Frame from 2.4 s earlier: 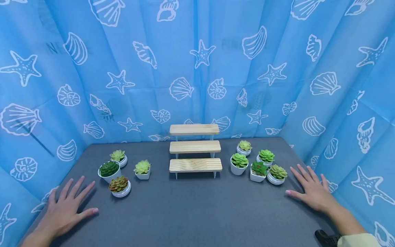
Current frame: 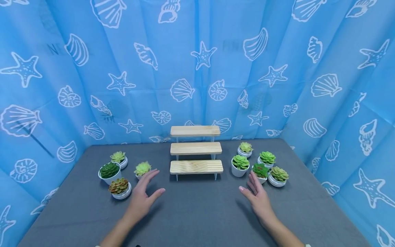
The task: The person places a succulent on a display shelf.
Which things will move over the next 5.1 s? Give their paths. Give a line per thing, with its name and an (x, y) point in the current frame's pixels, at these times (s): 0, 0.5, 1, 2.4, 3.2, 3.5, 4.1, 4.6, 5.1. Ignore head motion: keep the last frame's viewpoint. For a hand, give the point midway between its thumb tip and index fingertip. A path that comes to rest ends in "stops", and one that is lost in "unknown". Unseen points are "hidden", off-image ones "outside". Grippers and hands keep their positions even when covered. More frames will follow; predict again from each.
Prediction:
green succulent in tall round white pot: (240, 165) (240, 165) (239, 163) (234, 142) (225, 122) (219, 121) (213, 121) stops
left hand: (166, 180) (174, 169) (181, 163) (180, 159) stops
right hand: (250, 179) (247, 171) (246, 164) (240, 140) (231, 118) (225, 118) (218, 118) (226, 116) (243, 127)

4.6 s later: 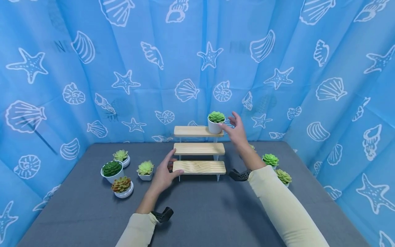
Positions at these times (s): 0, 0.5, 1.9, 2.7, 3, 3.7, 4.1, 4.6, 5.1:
olive succulent in low round white pot: (283, 178) (283, 178) (283, 178) (281, 179) (281, 180) (277, 186) (262, 183) (237, 165) (224, 146)
right hand: (230, 117) (247, 129) (283, 171) (286, 178) (284, 180) (281, 186) (264, 182) (240, 164) (227, 146)

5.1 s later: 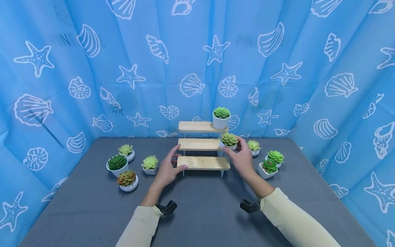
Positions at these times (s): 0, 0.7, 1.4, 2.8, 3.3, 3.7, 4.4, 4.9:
olive succulent in low round white pot: (229, 142) (222, 138) stops
dark green succulent in square white pot: (268, 169) (268, 169) (268, 169) (268, 169) (268, 168) (268, 168) (263, 170) (250, 171)
right hand: (232, 142) (227, 138) (230, 143) (280, 165) (277, 170) (276, 169) (271, 172) (257, 173)

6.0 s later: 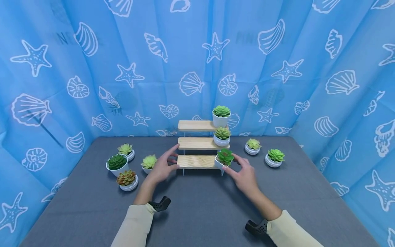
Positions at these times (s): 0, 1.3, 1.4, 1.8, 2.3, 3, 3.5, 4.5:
dark green succulent in square white pot: (224, 159) (192, 155) (191, 155) stops
right hand: (231, 161) (201, 155) (199, 155) (197, 155) (197, 155) (230, 150) (259, 147) (282, 150)

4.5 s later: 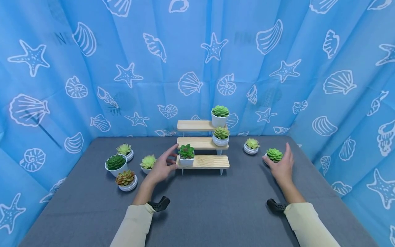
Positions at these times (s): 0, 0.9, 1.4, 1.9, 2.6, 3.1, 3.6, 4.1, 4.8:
bright green succulent in low round white pot: (273, 157) (271, 159) (263, 161) (252, 162) (232, 159) (224, 157) (215, 156) (210, 155) (208, 155)
right hand: (280, 150) (274, 158) (267, 160) (254, 160) (235, 159) (228, 158) (220, 158) (215, 157) (212, 157)

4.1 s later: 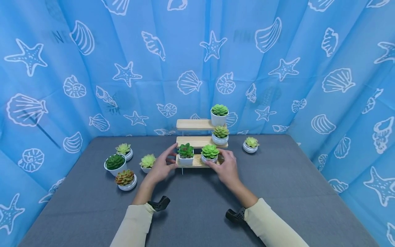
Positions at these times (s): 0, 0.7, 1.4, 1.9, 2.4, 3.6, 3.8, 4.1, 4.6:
right hand: (214, 156) (212, 156) (229, 157) (250, 147) (256, 143) (261, 143) (262, 144) (261, 146) (257, 152)

